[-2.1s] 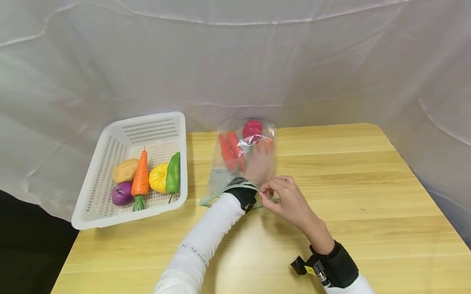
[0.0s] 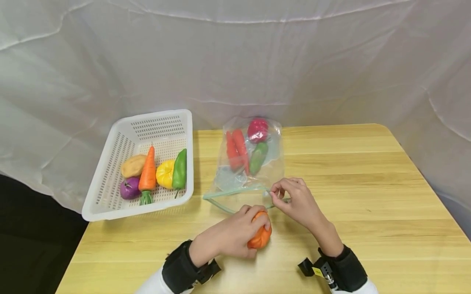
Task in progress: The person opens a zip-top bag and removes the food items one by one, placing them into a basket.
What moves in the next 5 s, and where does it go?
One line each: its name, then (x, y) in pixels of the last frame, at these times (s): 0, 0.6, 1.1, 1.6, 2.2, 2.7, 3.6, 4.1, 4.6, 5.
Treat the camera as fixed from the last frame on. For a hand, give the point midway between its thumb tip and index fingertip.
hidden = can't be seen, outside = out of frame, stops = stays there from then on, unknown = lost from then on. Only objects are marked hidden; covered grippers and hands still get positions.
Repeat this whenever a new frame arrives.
small orange pumpkin: (258, 230) (240, 209) (202, 186) (172, 179) (166, 186) stops
long green chili pepper: (258, 158) (258, 158) (258, 158) (258, 158) (258, 158) (258, 158) (258, 158) (264, 157) (264, 165) (265, 175)
left hand: (257, 239) (241, 220) (204, 196) (174, 186) (169, 181) (171, 178) (260, 166) (261, 165) (262, 169) (266, 174)

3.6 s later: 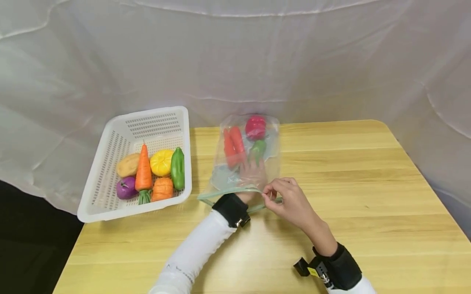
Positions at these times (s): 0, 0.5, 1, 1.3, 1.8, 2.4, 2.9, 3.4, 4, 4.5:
long green chili pepper: (256, 154) (262, 155) (263, 163) (263, 173) (264, 188) (248, 218) (229, 230) (191, 204) (150, 182) (151, 181)
left hand: (258, 164) (259, 162) (260, 167) (264, 172) (264, 192) (252, 215) (241, 228) (205, 204) (161, 178) (158, 176)

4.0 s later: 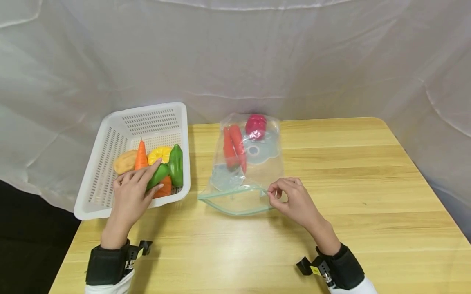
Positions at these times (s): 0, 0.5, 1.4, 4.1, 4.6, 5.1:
long green chili pepper: (149, 180) (149, 178) (142, 178) (144, 171) stops
long red chili pepper: (230, 149) (230, 149) (230, 149) (235, 178) (243, 199) (232, 217)
left hand: (160, 175) (157, 174) (145, 178) (242, 181) (239, 197) (226, 221)

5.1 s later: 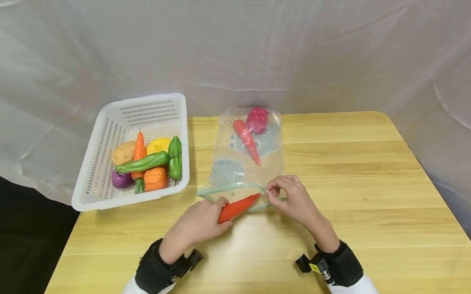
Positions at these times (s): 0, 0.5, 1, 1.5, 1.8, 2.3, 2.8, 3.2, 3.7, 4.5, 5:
long red chili pepper: (233, 211) (210, 217) (190, 200) (165, 180) (150, 161) (167, 148) (175, 147) stops
long red chili pepper: (247, 140) (247, 140) (247, 140) (247, 140) (247, 140) (247, 140) (247, 140) (247, 140) (247, 140) (244, 146) (247, 157)
left hand: (226, 215) (203, 224) (183, 206) (152, 190) (148, 180) (169, 162) (165, 163) (209, 195) (259, 175) (247, 164) (239, 184)
right hand: (266, 193) (266, 193) (266, 193) (265, 194) (266, 194) (266, 193) (266, 193) (266, 192) (261, 193) (257, 204) (260, 202)

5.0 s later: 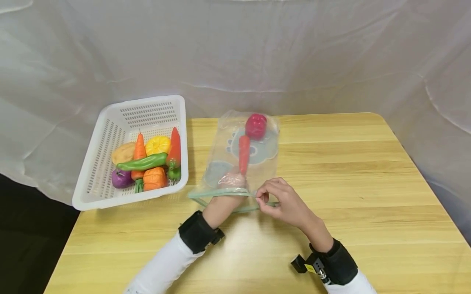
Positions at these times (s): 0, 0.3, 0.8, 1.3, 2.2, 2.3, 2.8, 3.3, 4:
long red chili pepper: (244, 157) (243, 158) (240, 169) (237, 183) (214, 211) (207, 204) (162, 171) (152, 167) (140, 169)
left hand: (237, 184) (239, 174) unknown

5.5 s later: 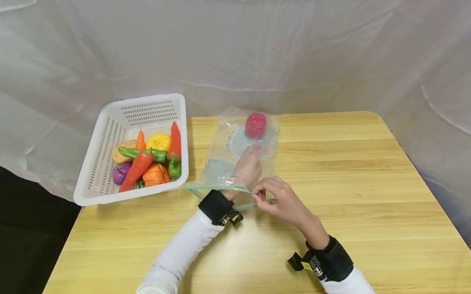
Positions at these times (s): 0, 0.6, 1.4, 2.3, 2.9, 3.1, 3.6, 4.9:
clear zip-top bag: (240, 155) (240, 161) (241, 163) (243, 165) (245, 165) (247, 165) (251, 158) (262, 148)
red bell pepper: (255, 126) (255, 126) (258, 134) (260, 143) (264, 148) (267, 148) hidden (277, 181)
left hand: (259, 156) (261, 148) (258, 138) (263, 140) (270, 140) (274, 141) (268, 156) (282, 184)
right hand: (254, 197) (244, 210) (242, 216) (248, 199) (256, 178) (250, 173) (259, 149) (289, 163)

